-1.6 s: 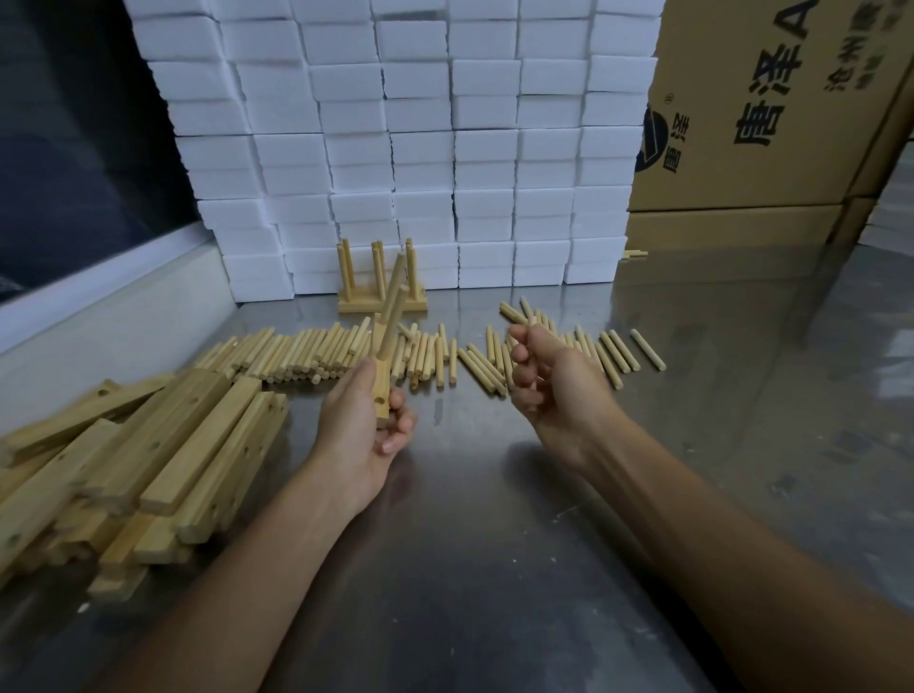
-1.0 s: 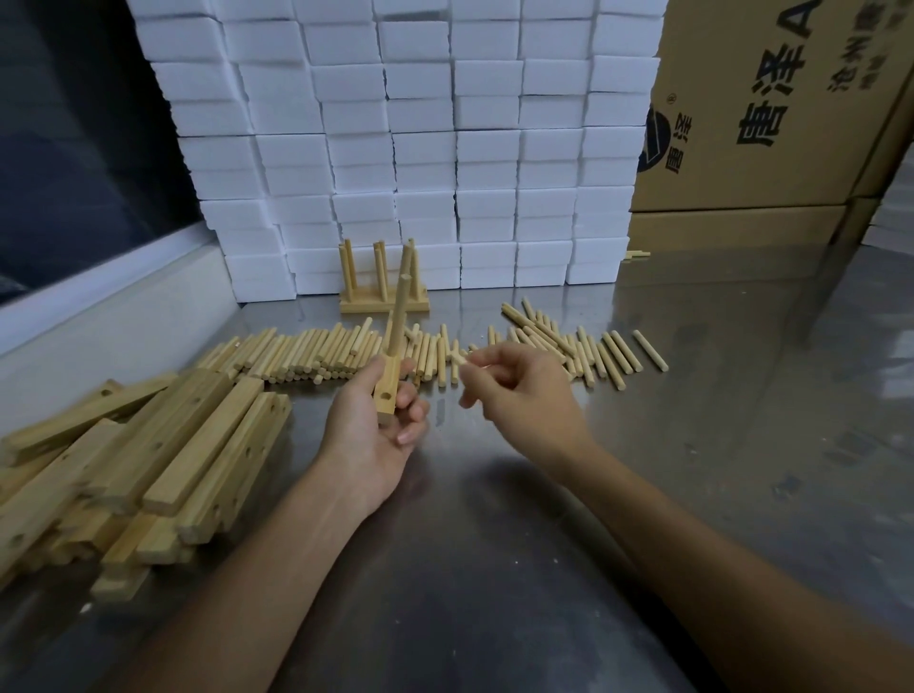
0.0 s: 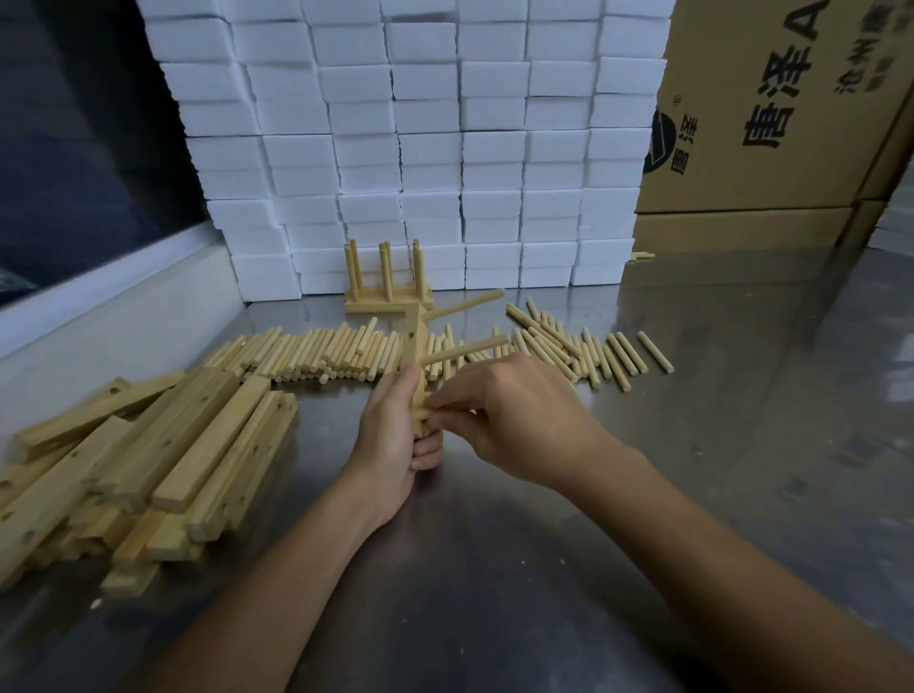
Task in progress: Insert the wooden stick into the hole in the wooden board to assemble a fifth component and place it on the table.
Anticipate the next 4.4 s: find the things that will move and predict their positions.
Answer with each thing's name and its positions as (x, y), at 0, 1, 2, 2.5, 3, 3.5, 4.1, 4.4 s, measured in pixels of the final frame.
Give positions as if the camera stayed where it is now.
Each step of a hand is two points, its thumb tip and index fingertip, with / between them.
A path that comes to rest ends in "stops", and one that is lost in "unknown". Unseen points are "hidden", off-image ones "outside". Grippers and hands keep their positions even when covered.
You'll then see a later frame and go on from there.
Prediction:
wooden board with two sticks fitted: (414, 364) (397, 361) (393, 357) (391, 386) (427, 339) (398, 312) (373, 313) (365, 309)
round wooden stick: (434, 414) (455, 389) (474, 368) (460, 349) (488, 303) (425, 276) (403, 282) (397, 284)
left hand: (413, 362)/(433, 383) (395, 361)/(427, 381) (400, 355)/(429, 372) (371, 357)/(379, 361) (407, 387)/(396, 402) (409, 387)/(397, 387) stops
right hand: (427, 404)/(422, 408) (428, 398)/(430, 415) (431, 394)/(427, 389) (450, 398)/(452, 388) (490, 344)/(488, 339) (443, 303)/(442, 305) (425, 310)/(427, 307) (404, 313)/(411, 306)

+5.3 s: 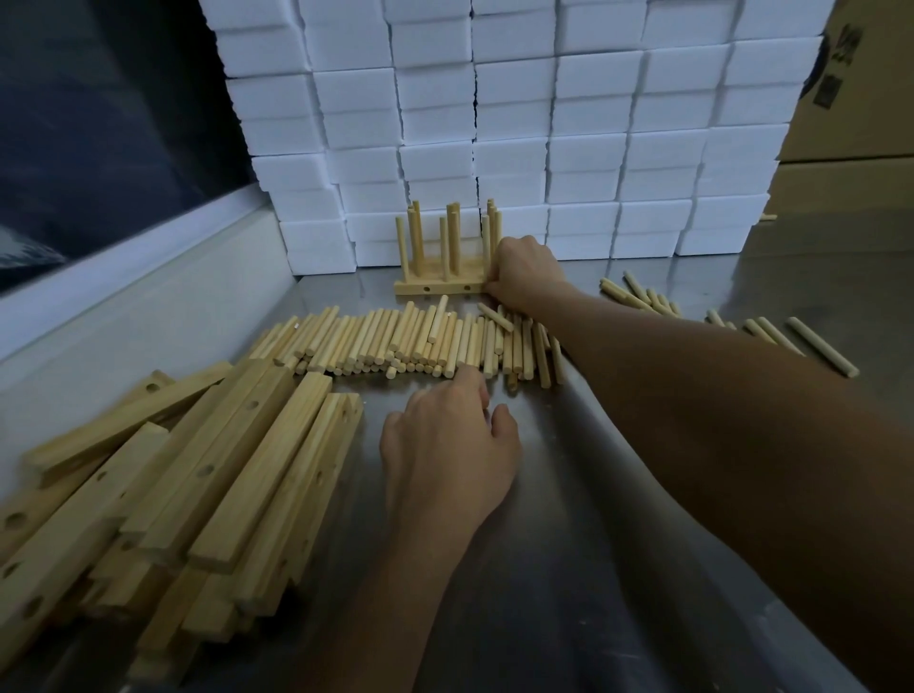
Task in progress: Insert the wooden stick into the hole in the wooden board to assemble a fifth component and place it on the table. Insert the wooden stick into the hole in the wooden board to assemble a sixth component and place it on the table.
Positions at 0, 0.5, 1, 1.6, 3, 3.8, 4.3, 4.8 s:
wooden board with holes: (264, 467) (264, 467) (264, 467) (296, 455) (497, 423) (483, 428) (449, 402) (457, 404)
left hand: (506, 389)/(491, 389) (505, 394)/(489, 401) (453, 411)/(422, 390) (433, 416)/(421, 392) (490, 422)/(486, 390) (487, 375)/(494, 373) (440, 360)/(455, 350) (453, 371)/(462, 350)
right hand: (501, 275)/(500, 273) (530, 261)/(534, 280) (669, 351)/(652, 367) (667, 356)/(652, 374) (659, 358)/(652, 374) (657, 360)/(645, 375) (610, 386)/(603, 387) (549, 367)/(550, 367)

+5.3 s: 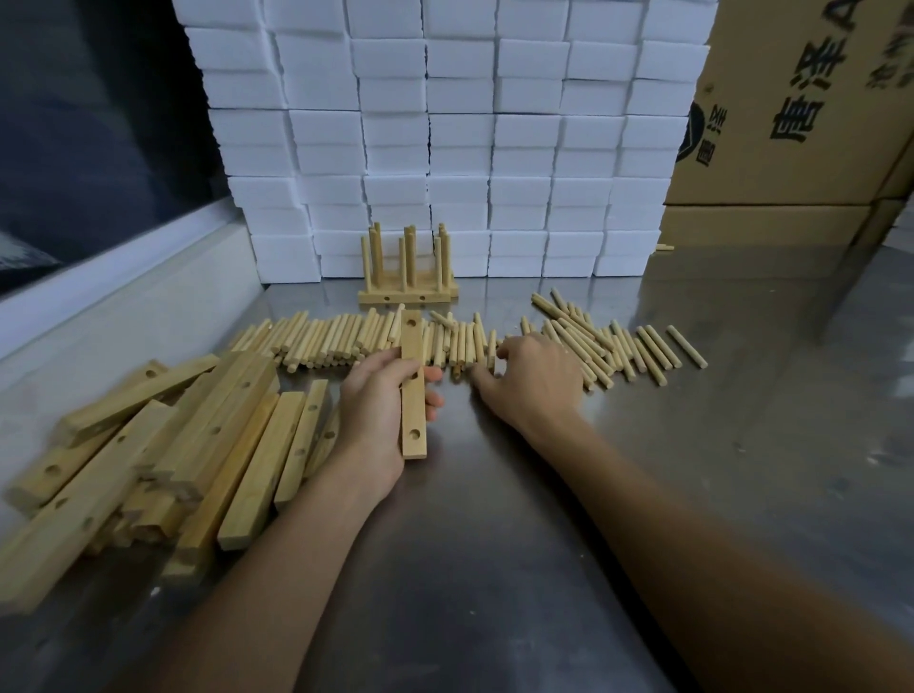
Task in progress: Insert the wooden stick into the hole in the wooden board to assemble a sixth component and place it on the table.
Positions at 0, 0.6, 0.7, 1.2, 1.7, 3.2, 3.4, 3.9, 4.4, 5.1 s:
wooden board with holes: (413, 384) (417, 384) (417, 387) (414, 388) (412, 388) (449, 392) (451, 389) (453, 391) (454, 390) (422, 375)
round wooden stick: (493, 351) (515, 379) (512, 350) (491, 357) (475, 371) (506, 357) (512, 356) (502, 355) (504, 350) (484, 328)
left hand: (414, 363)/(421, 348) (420, 354)/(422, 348) (420, 353)/(424, 352) (457, 364)/(449, 365) (447, 366)/(447, 370) (465, 376)/(478, 329) (466, 384)/(479, 332) (461, 396)/(466, 336) (469, 391)/(474, 329) (430, 362)/(429, 346)
right hand: (473, 358)/(500, 363) (515, 376)/(523, 387) (529, 345)/(532, 355) (531, 332)/(501, 343) (504, 366)/(498, 367) (491, 348)/(494, 347) (497, 354)/(501, 353) (496, 357)/(491, 358) (503, 352)/(500, 379) (539, 337)/(530, 359)

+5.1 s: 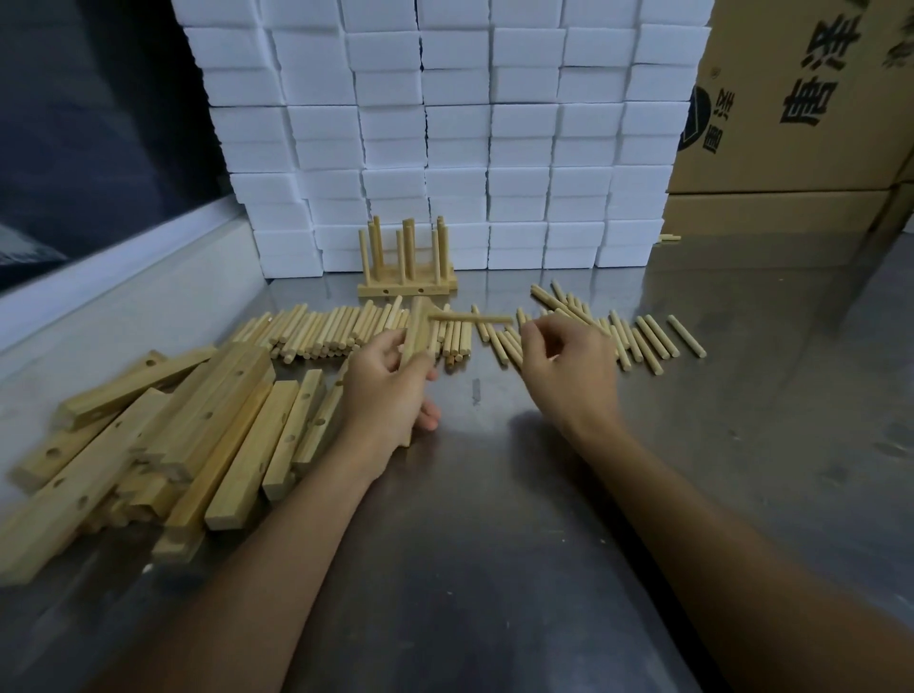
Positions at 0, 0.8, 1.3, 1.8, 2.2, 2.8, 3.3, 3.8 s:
wooden board with holes: (413, 364) (395, 351) (399, 350) (384, 352) (395, 352) (400, 355) (407, 347) (433, 341)
round wooden stick: (474, 317) (394, 265) (406, 265) (362, 268) (384, 270) (391, 275) (417, 268) (459, 259)
round wooden stick: (480, 324) (480, 324) (472, 317) (475, 308) (455, 354) (477, 356) (511, 356) (504, 345)
left hand: (421, 351)/(419, 336) (399, 337)/(411, 335) (402, 336)/(413, 333) (427, 336)/(409, 344) (442, 330)/(435, 346) (440, 336)/(443, 347) (428, 351)/(428, 342) (443, 343)/(453, 344)
right hand: (529, 325)/(520, 348) (488, 325)/(499, 329) (477, 324)/(484, 323) (488, 321)/(496, 333) (488, 366)/(484, 358) (473, 363)/(484, 356) (499, 353)/(492, 343) (498, 340)/(491, 336)

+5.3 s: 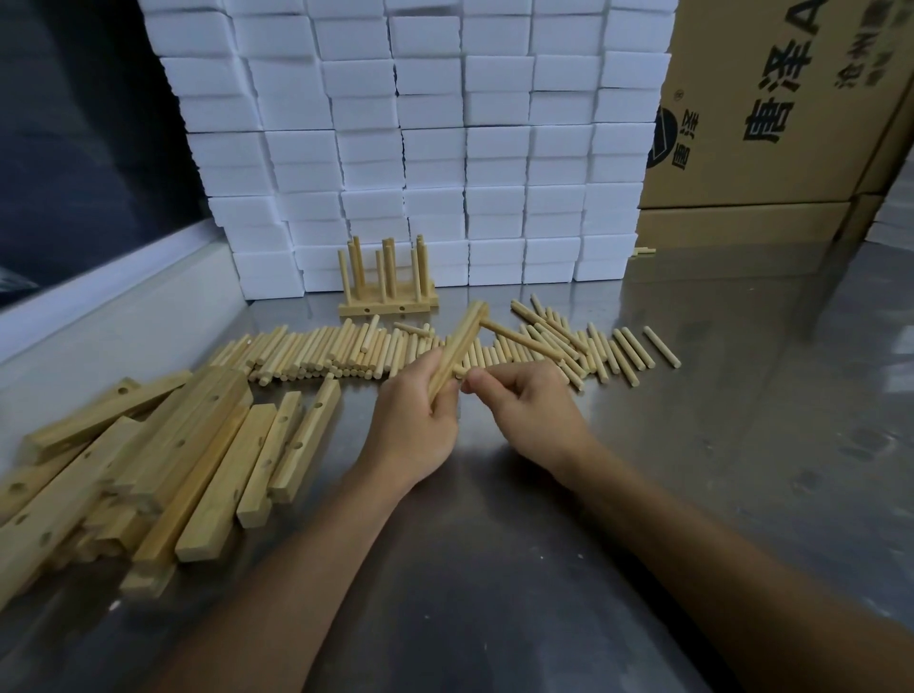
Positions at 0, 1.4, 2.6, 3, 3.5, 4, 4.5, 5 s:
wooden board with holes: (444, 370) (439, 381) (417, 375) (418, 374) (418, 375) (405, 374) stops
round wooden stick: (520, 339) (434, 297) (395, 297) (397, 295) (397, 296) (409, 290) (402, 293) (405, 286)
round wooden stick: (476, 377) (459, 334) (416, 321) (418, 321) (418, 320) (416, 326) (412, 322) (411, 319)
round wooden stick: hidden hidden (570, 351) (560, 349) (558, 354) (545, 325) (566, 318) (531, 360)
left hand: (453, 376)/(466, 373) (435, 370)/(452, 372) (407, 359)/(428, 362) (409, 359)/(430, 363) (410, 358)/(428, 361) (395, 352)/(422, 360) stops
right hand: (473, 365)/(458, 387) (468, 370)/(464, 371) (606, 306)/(601, 322) (588, 332)/(570, 332) (550, 353)/(548, 343) (551, 349)/(529, 320) (571, 336)/(538, 332) (526, 362)/(519, 322)

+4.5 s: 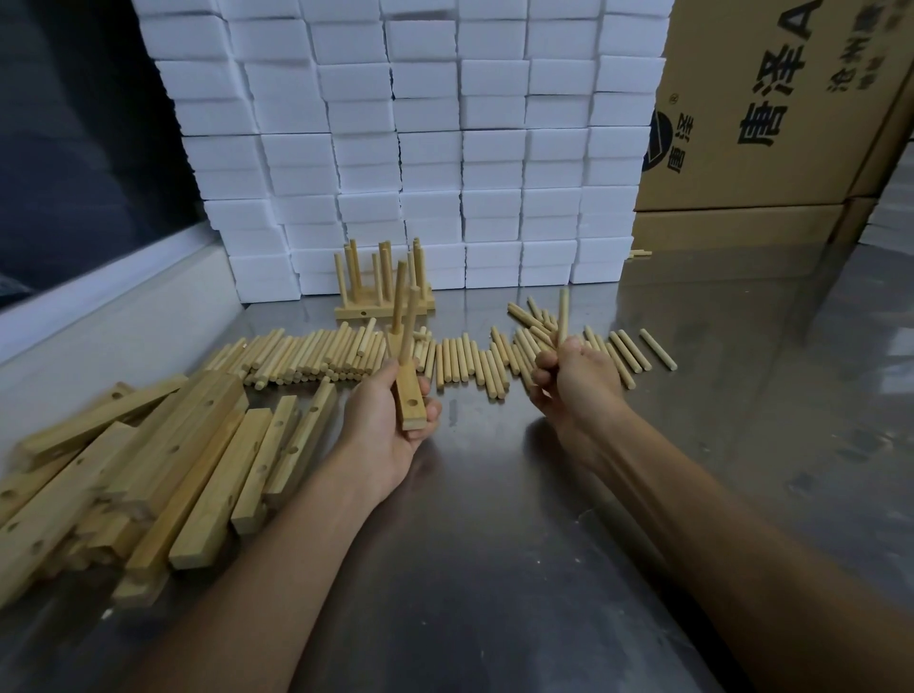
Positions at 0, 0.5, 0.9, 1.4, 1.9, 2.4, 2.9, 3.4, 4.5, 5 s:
wooden board with holes: (407, 380) (405, 377) (404, 379) (404, 379) (411, 378) (410, 380) (422, 378) (419, 381) (388, 303) (384, 314)
round wooden stick: (398, 297) (401, 290) (403, 289) (403, 285) (421, 295) (414, 298) (387, 305) (384, 309) (349, 263) (343, 281)
round wooden stick: (408, 326) (407, 323) (407, 323) (405, 325) (426, 332) (422, 331) (436, 326) (434, 331) (390, 262) (382, 281)
round wooden stick: (563, 321) (527, 363) (500, 365) (457, 360) (434, 371) (430, 363) (485, 344) (485, 348) (433, 263) (421, 278)
left hand: (396, 360)/(421, 369) (396, 358)/(422, 365) (394, 355)/(424, 362) (395, 356)/(443, 361) (399, 359)/(443, 371) (398, 359)/(442, 368) (430, 369)/(443, 365) (426, 374)/(436, 367) (420, 386)/(413, 396) (420, 379)/(411, 391)
right hand: (567, 339)/(535, 336) (523, 365)/(515, 326) (474, 362)/(479, 367) (450, 364)/(436, 369) (418, 387)/(423, 400) (416, 385)/(412, 394) (477, 357)/(465, 375) (470, 364)/(461, 379) (441, 298)/(436, 299) (431, 310)/(429, 311)

